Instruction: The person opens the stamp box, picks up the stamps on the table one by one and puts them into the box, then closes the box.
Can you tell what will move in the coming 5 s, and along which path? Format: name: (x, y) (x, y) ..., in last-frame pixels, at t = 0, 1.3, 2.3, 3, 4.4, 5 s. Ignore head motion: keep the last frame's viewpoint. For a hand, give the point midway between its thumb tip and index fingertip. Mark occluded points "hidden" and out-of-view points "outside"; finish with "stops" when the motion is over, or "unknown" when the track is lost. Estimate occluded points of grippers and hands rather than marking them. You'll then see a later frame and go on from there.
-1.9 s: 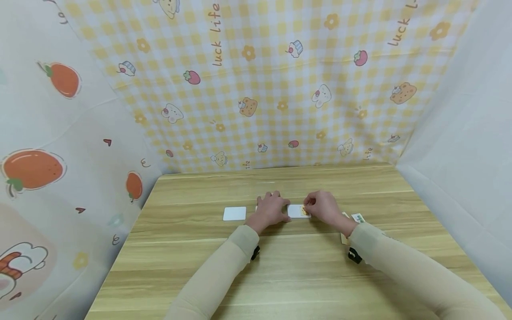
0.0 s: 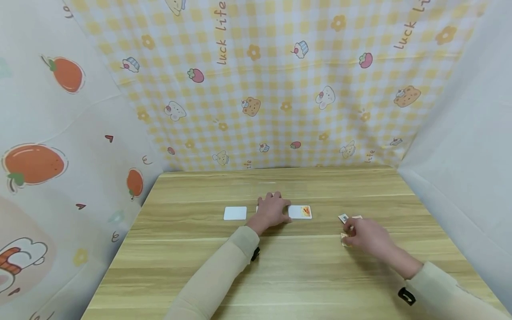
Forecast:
orange and yellow stamp: (346, 239) (341, 238) (319, 217) (297, 209) (293, 212) (294, 212)
right hand: (342, 239) (340, 237) (319, 216) (295, 206) stops

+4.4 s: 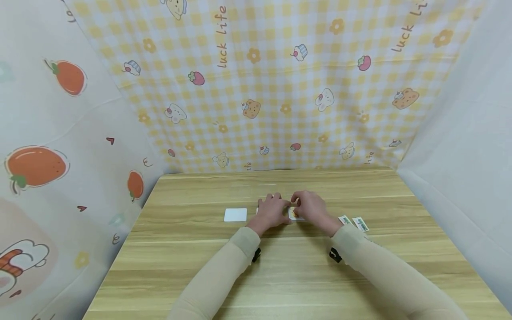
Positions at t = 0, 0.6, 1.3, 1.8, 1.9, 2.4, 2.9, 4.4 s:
left hand: (291, 215) (290, 215) (291, 215) (290, 216) (289, 215) (278, 210) (264, 214) (259, 217)
right hand: (292, 208) (292, 207) (295, 203) (315, 202) (321, 203) (340, 214) (342, 220) (340, 217)

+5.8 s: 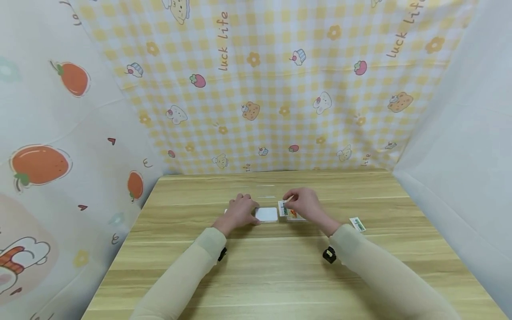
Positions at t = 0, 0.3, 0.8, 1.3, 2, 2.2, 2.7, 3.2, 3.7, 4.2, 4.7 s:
white stamp with dark green picture: (283, 208) (276, 211) (273, 214) stops
right hand: (282, 204) (275, 207) (271, 210) (269, 211) (268, 211) (268, 211) (268, 211) (266, 205) (274, 204) (288, 205) (307, 204)

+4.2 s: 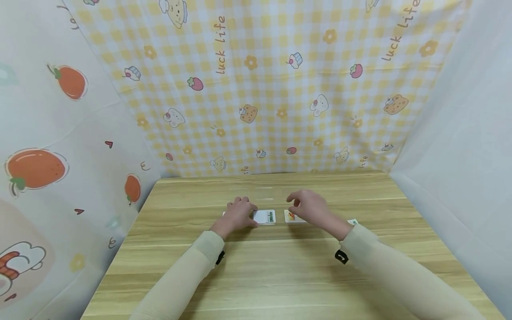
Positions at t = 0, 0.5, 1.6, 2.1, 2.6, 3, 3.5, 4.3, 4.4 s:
right hand: (286, 207) (305, 206) (343, 213) (351, 223) (351, 225) (351, 225) (351, 225) (346, 214) (344, 213)

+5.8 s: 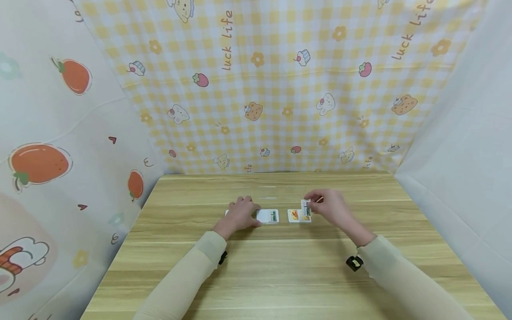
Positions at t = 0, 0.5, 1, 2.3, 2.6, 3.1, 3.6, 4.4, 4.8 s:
white stamp with dark green picture: (306, 208) (288, 206) (271, 208) (263, 214) stops
right hand: (304, 204) (286, 202) (269, 203) (261, 209) (260, 208) (259, 210) (260, 211) (267, 216) (267, 217)

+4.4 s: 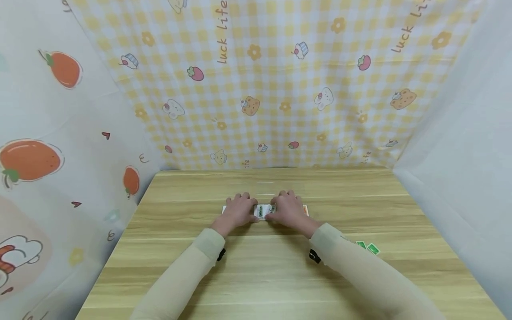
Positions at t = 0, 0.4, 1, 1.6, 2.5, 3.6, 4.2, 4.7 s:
left hand: (256, 214) (256, 214) (256, 214) (256, 214) (249, 211) (227, 215) stops
right hand: (264, 212) (264, 214) (264, 213) (266, 207) (291, 209) (351, 234) (356, 244) (357, 246)

